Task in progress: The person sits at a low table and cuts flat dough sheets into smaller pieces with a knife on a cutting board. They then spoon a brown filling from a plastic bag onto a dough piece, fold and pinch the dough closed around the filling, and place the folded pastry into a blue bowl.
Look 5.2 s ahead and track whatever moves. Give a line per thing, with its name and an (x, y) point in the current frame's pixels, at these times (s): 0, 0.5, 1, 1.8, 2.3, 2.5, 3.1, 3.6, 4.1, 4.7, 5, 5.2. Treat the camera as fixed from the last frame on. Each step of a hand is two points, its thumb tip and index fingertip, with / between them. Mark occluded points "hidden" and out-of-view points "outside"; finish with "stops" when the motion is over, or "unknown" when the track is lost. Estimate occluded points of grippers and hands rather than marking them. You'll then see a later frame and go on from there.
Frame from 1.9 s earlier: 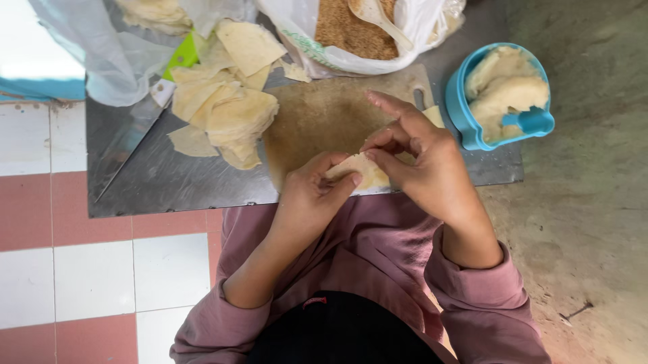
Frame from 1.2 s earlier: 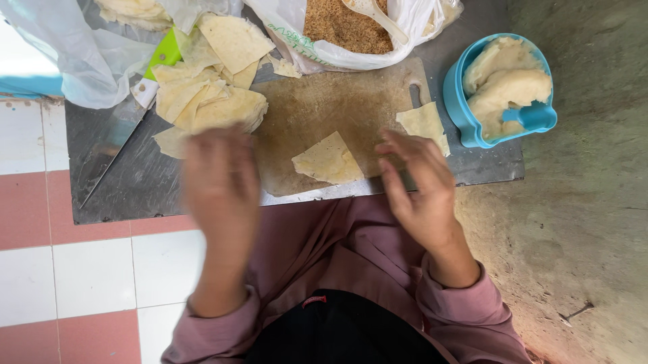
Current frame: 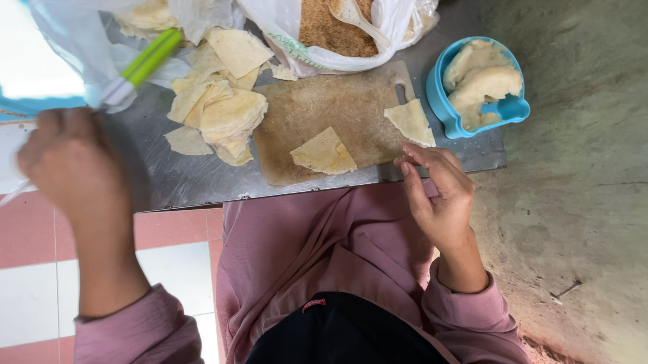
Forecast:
knife with green handle: (103, 104) (301, 214) (378, 193) (373, 199) (374, 198) (372, 196) (373, 204) (369, 197) (375, 189) (376, 191) (375, 176) (373, 171)
left hand: (90, 123)/(88, 119) (275, 218)/(289, 203) (332, 159)/(329, 152) (329, 159)/(327, 153) (328, 159)/(326, 155) (326, 159)/(326, 154) (327, 160)/(327, 156) (327, 160)/(325, 157) (337, 188)/(329, 159) (335, 193)/(327, 158) stops
right hand: (407, 164)/(407, 146) (358, 236)/(347, 197) (405, 251)/(403, 218) (401, 252)/(396, 219) (403, 246)/(396, 215) (402, 245)/(396, 214) (400, 256)/(396, 223) (398, 243)/(391, 213) (404, 235)/(399, 205) (406, 236)/(403, 208) (412, 218)/(404, 187) (415, 209)/(404, 181)

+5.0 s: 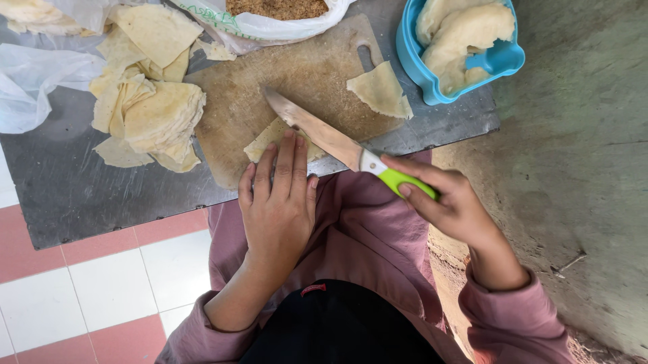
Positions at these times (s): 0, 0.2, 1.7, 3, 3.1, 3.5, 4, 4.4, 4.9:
knife with green handle: (354, 155) (351, 150) (367, 166) (345, 183) (345, 182) (349, 192) (345, 194) (341, 184) (419, 129)
small dough scrap: hidden hidden hidden hidden hidden hidden hidden (271, 155) (60, 148)
left hand: (313, 179)/(297, 140) (314, 176)/(297, 137) (329, 177)/(312, 137) (289, 144)/(283, 141) (289, 148)/(279, 142) (290, 155)/(283, 146) (296, 153)/(290, 145) (274, 153)/(269, 146) (66, 163)/(59, 142)
right hand: (402, 194)/(389, 162) (403, 184)/(389, 154) (420, 206)/(406, 175) (376, 232)/(375, 197) (378, 232)/(375, 197) (384, 246)/(384, 209) (376, 249)/(380, 214) (373, 239)/(376, 203) (434, 190)/(449, 157)

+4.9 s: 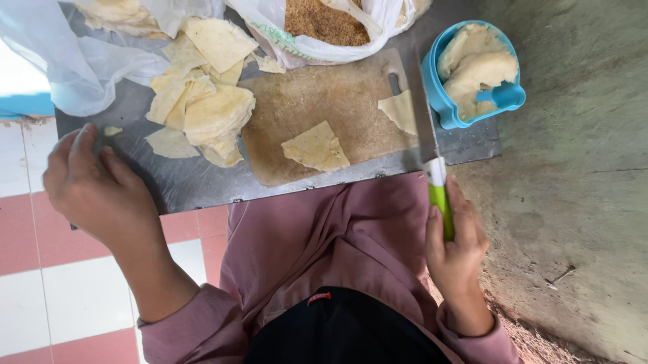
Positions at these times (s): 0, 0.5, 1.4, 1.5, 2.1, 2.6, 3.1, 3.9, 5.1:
knife with green handle: (430, 150) (419, 100) (383, 198) (384, 200) (248, 181) (84, 148) (117, 171) (132, 158) (132, 158)
left hand: (96, 152)/(92, 131) (313, 153)/(295, 134) (323, 185)/(323, 162) (325, 188)/(325, 161) (249, 204)/(209, 167) (103, 167)/(52, 154) (125, 159)/(84, 152) (290, 193)/(291, 175) (302, 176)/(287, 159)
right hand: (438, 207)/(455, 177) (417, 154)/(435, 117) (407, 245)/(404, 217) (408, 246)/(405, 218) (295, 237)/(294, 204) (411, 137)/(423, 113) (443, 149)/(447, 138) (354, 153)/(322, 141) (370, 158)/(338, 133)

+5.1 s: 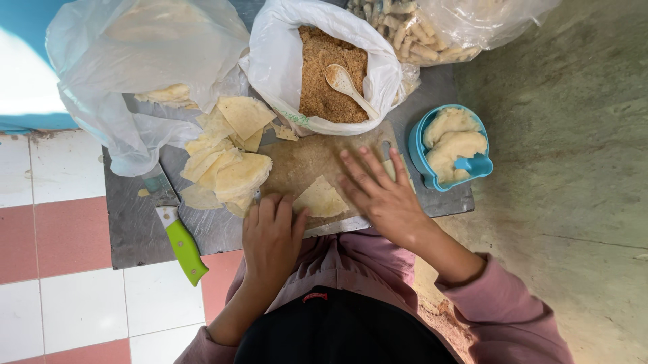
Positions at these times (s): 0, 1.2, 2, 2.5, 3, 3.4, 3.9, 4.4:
white plastic spoon: (350, 89) (359, 98) (359, 102) (355, 188) (341, 203) (336, 92) (342, 108) (342, 108)
triangular dough wrapper: (321, 199) (331, 193) (328, 194) (327, 195) (331, 191) stops
left hand: (304, 212)/(292, 197) (339, 197)/(337, 182) (311, 204)/(303, 183) (306, 209)/(298, 185) (316, 207)/(308, 186) (319, 205)/(314, 184) (328, 205)/(323, 187) (329, 207)/(329, 192)
right hand: (364, 196)/(337, 173) (374, 95)/(376, 91) (389, 96)/(381, 96) (389, 182)/(382, 178) (365, 227)/(360, 217) (357, 101)/(359, 68) (350, 204)/(356, 199) (341, 200)/(343, 192)

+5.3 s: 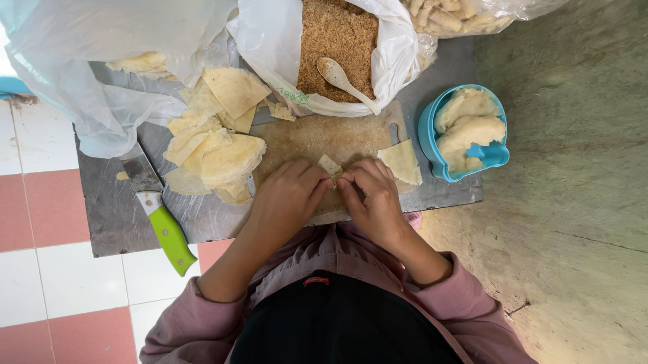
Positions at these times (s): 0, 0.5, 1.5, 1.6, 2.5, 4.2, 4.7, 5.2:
triangular dough wrapper: hidden hidden hidden hidden hidden hidden (234, 163) (226, 150)
left hand: (326, 183)/(320, 180) (321, 194)/(318, 186) (323, 184)/(321, 173) (321, 183)/(319, 172) (315, 184)/(320, 168) (245, 172)/(208, 142) (226, 175)/(207, 162) (234, 162)/(237, 156)
right hand: (339, 184)/(342, 179) (334, 191)/(332, 179) (335, 188)/(330, 171) (333, 190)/(328, 170) (329, 179)/(332, 164) unknown

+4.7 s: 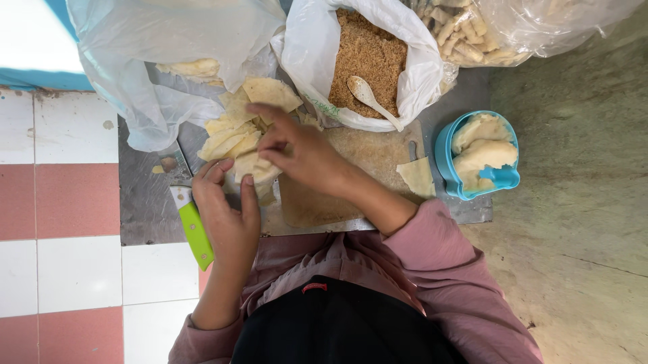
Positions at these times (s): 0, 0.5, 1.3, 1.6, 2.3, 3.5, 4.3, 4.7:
triangular dough wrapper: (255, 167) (248, 154) (328, 165) (304, 171) (342, 181) (336, 193) (356, 194) (349, 184)
triangular dough wrapper: hidden (252, 150) (332, 160) (375, 153) (391, 156) stops
left hand: (247, 177)/(231, 163) (255, 166)/(257, 161) (322, 191)/(307, 164) (289, 171)/(303, 169) (332, 186)/(327, 176) (324, 191)/(319, 181) (348, 193)/(346, 190) (332, 185)/(330, 180)
right hand: (263, 157)/(253, 108) (267, 160)/(264, 105) (347, 168)/(367, 122) (395, 154)/(419, 127) (360, 185)/(371, 157) (364, 204)/(343, 175) (377, 121)/(399, 75) (397, 114)/(421, 64)

